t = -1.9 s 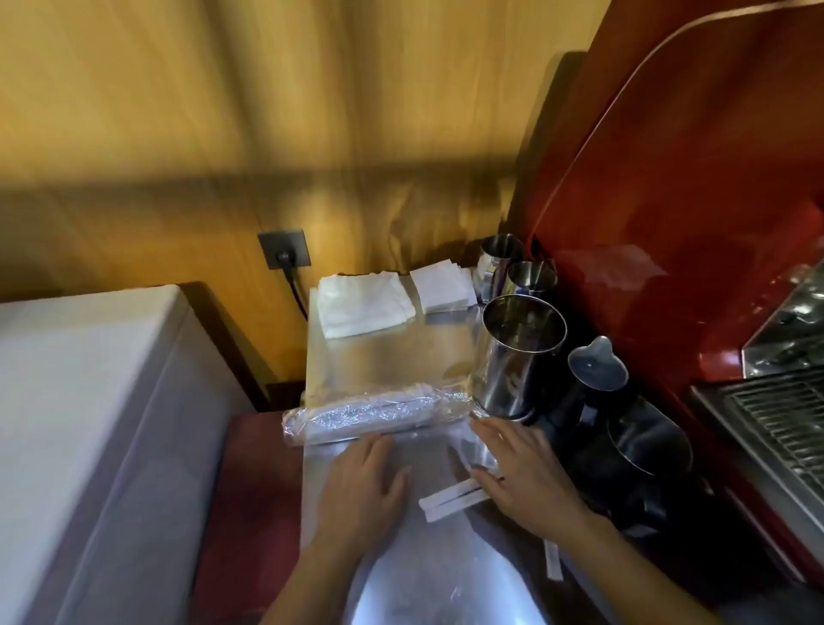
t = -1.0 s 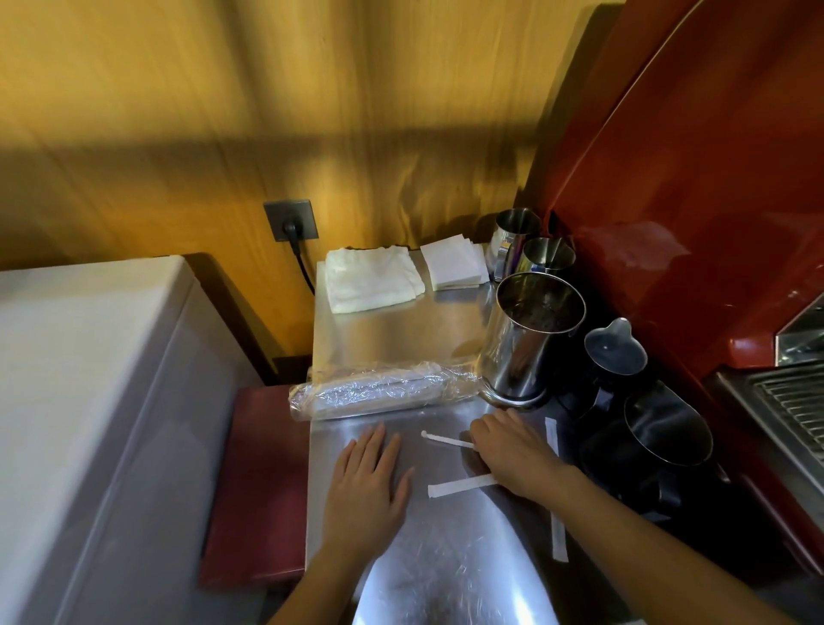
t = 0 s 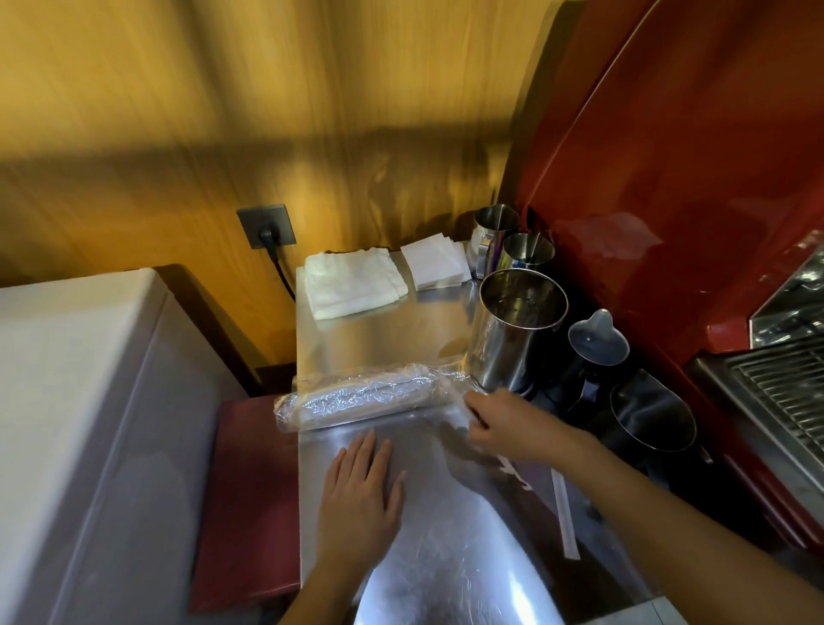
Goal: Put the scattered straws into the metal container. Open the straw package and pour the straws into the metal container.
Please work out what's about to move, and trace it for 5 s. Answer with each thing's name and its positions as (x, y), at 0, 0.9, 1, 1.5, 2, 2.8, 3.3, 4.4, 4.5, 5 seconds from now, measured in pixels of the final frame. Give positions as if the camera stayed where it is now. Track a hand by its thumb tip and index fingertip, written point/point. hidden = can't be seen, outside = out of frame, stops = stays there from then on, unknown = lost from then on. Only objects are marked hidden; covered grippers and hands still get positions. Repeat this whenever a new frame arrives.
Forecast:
pair of paper-wrapped straws: (500, 456) (491, 300) stops
single paper-wrapped straw: (563, 500) (563, 500) (563, 500) (565, 517) (529, 445) (547, 246) (507, 303) hidden hidden hidden
clear plastic straw bag: (368, 396) (368, 396) (368, 396) (368, 396) (368, 396) (368, 396) (368, 396) (366, 411) (368, 412) (366, 422)
bundle of paper-wrapped straws: (364, 398) (364, 398) (364, 398) (364, 398) (364, 398) (364, 398) (364, 398) (370, 422) (370, 425) (373, 449)
left hand: (400, 477)/(386, 452) (397, 464)/(387, 471) (397, 465)/(387, 472) (398, 465)/(384, 469) (394, 481)/(382, 463) (394, 467)/(387, 470) (396, 484)/(387, 466) (361, 466)/(367, 433) (363, 473)/(374, 438) (399, 455)/(379, 442)
right hand: (471, 422)/(477, 421) (518, 282)/(525, 285) (522, 283)/(526, 286) (542, 441)/(543, 433) (541, 454)/(544, 446) (551, 242)/(552, 261) (534, 281)/(543, 280) (378, 378)/(378, 366) (377, 389)/(379, 369) (373, 383)/(385, 383)

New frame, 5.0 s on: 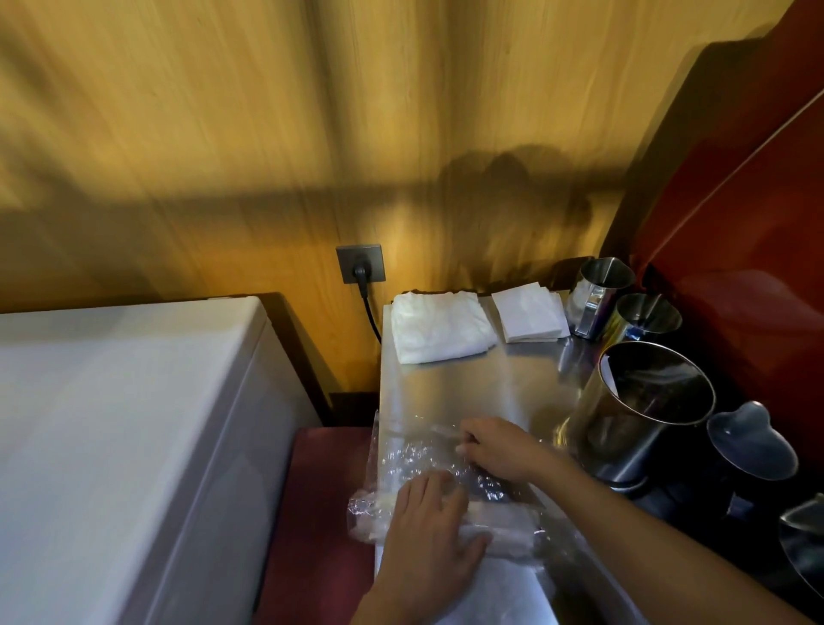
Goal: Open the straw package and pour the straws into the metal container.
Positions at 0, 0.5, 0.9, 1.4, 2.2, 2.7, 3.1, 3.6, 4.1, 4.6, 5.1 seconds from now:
clear plastic straw bag: (451, 490) (462, 485) (461, 482) (475, 468) (480, 502) (491, 498) (461, 463) (467, 435) (464, 418) (431, 334) (475, 422)
bundle of paper-wrapped straws: (457, 524) (466, 574) (456, 599) (455, 571) (459, 604) (463, 606) (454, 595) (476, 556) (490, 540) (509, 444) (605, 492)
left hand: (488, 540)/(465, 518) (486, 535)/(471, 539) (493, 604)/(478, 591) outside (508, 350)/(507, 287) (509, 343)/(468, 302) (553, 298)/(530, 310) (562, 255)/(585, 158) (563, 311)/(565, 318) (453, 176)/(453, 192) (390, 290)/(389, 297)
right hand: (458, 444)/(473, 449) (465, 389)/(475, 403) (471, 357)/(494, 371) (503, 351)/(518, 346) (481, 374)/(505, 375) (564, 366)/(569, 369) (558, 339)/(560, 274) (544, 375)/(537, 381) (546, 399)/(538, 391) (592, 404)/(581, 400) (659, 378)/(653, 394)

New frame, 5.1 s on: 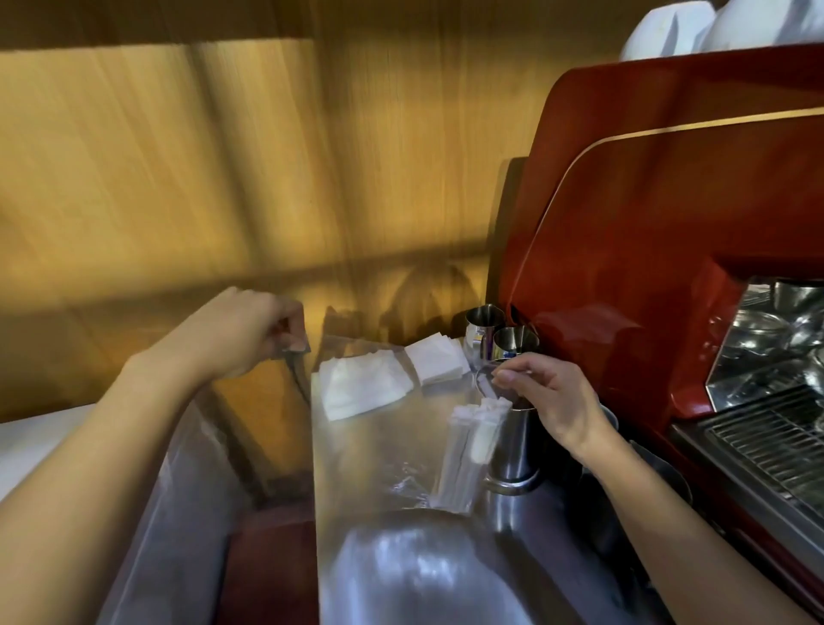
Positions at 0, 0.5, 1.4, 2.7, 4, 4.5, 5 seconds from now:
clear plastic straw bag: (373, 425) (369, 445) (387, 442) (422, 435) (584, 249) (658, 215) (645, 230)
bundle of paper-wrapped straws: (467, 454) (449, 460) (417, 490) (467, 487) (607, 362) (692, 332) (688, 336)
left hand: (300, 341)/(298, 344) (360, 396)/(362, 383) (391, 363)/(395, 374) (481, 355)/(478, 362) (570, 140)/(567, 146) (666, 76)/(648, 85) (626, 96)/(622, 93)
right hand: (496, 372)/(490, 381) (477, 379)/(473, 387) (512, 368)/(506, 372) (527, 445)/(526, 441) (731, 330)/(726, 336) outside outside

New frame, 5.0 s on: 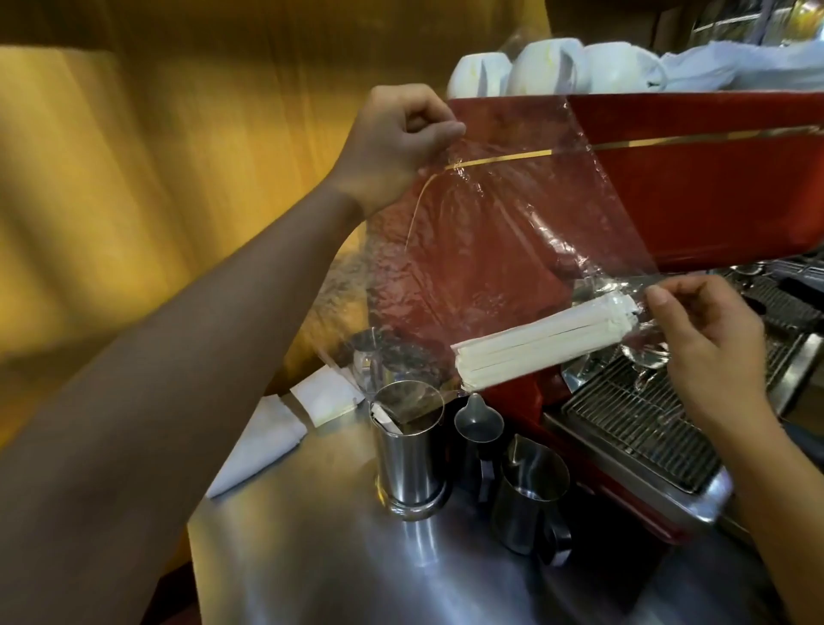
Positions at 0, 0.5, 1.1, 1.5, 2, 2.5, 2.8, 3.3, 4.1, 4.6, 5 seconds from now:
clear plastic straw bag: (496, 251) (433, 275) (397, 290) (392, 299) (389, 313) (390, 313) (381, 302) (380, 299) (375, 305) (375, 323) (362, 293)
bundle of paper-wrapped straws: (545, 341) (486, 354) (450, 348) (446, 349) (437, 362) (445, 362) (440, 347) (432, 348) (433, 359) (426, 373) (407, 376)
left hand: (460, 133)/(456, 130) (370, 189)/(371, 193) (303, 208)/(306, 214) (319, 267)/(320, 265) (309, 279)/(311, 279) (314, 334)/(317, 346) (304, 311)/(311, 324) (298, 320)/(300, 323) (314, 326)/(312, 324) (307, 329)/(306, 327) (289, 323)/(288, 319)
right hand: (653, 279)/(648, 288) (571, 275)/(567, 282) (513, 239)/(514, 244) (499, 237)/(500, 246) (487, 269)/(490, 272) (495, 266)/(499, 282) (489, 232)/(492, 248) (484, 219)/(488, 235) (468, 211)/(474, 224) (458, 299)/(460, 310) (449, 258)/(452, 270)

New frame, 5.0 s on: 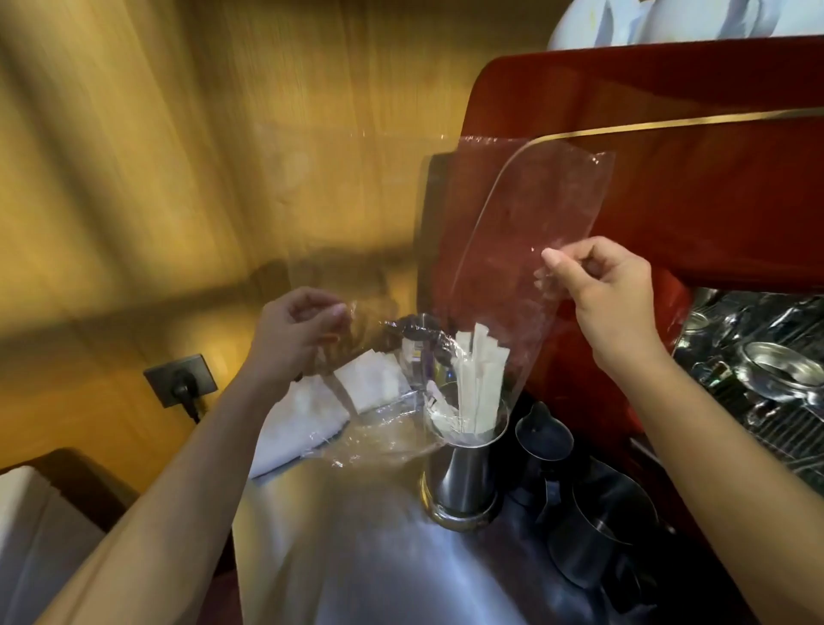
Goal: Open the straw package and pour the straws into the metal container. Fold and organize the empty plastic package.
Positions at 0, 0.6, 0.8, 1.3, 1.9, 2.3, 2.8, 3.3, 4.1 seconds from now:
clear plastic straw bag: (431, 283) (409, 282) (408, 272) (409, 264) (367, 373) (336, 425) (329, 439) (339, 531) (344, 497)
bundle of paper-wrapped straws: (476, 384) (450, 414) stops
left hand: (345, 311)/(344, 306) (325, 300)/(322, 298) (310, 291)/(314, 292) (294, 261)/(295, 263) (253, 390)/(259, 405) (216, 457)/(228, 461) (180, 489)/(209, 487) (159, 503)/(203, 478) (204, 531)/(166, 445)
right hand: (541, 250)/(548, 265) (523, 286)/(530, 281) (530, 292)/(528, 303) (542, 241)/(547, 251) (472, 354)/(474, 364) (431, 406)/(430, 400) (439, 408)/(423, 404) (445, 398)/(425, 409) (444, 445)/(422, 376)

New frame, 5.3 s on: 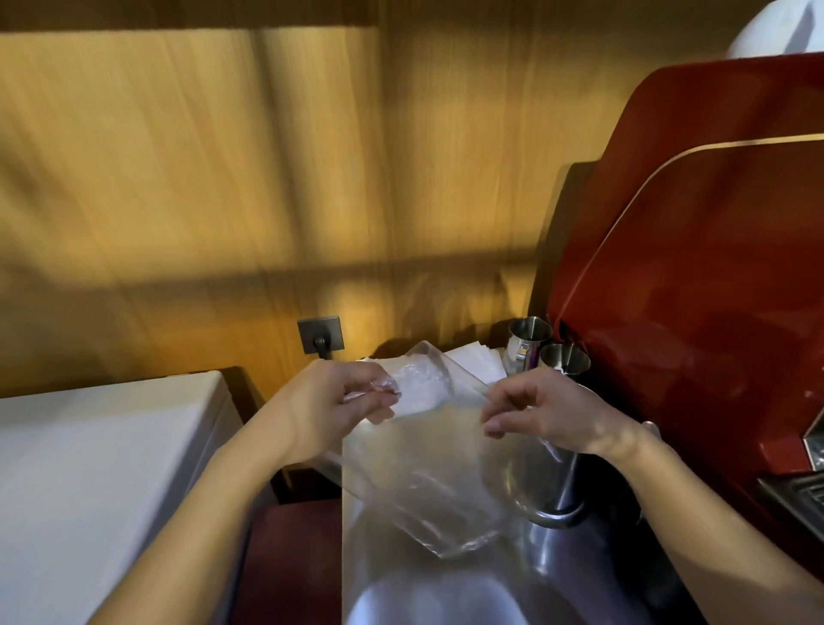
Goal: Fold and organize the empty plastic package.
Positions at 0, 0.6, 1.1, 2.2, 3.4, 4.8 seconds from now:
clear plastic straw bag: (425, 451) (433, 429) (434, 449) (456, 475) (448, 544) (430, 520)
left hand: (393, 391)/(405, 397) (384, 414)/(402, 393) (402, 436)/(398, 430) (375, 447)/(388, 445) (428, 514)/(424, 508) (386, 521)/(391, 507)
right hand: (481, 426)/(481, 425) (499, 411)/(495, 406) (501, 423)/(500, 422) (522, 445)/(507, 430) (482, 487)/(458, 433) (453, 484)/(455, 485)

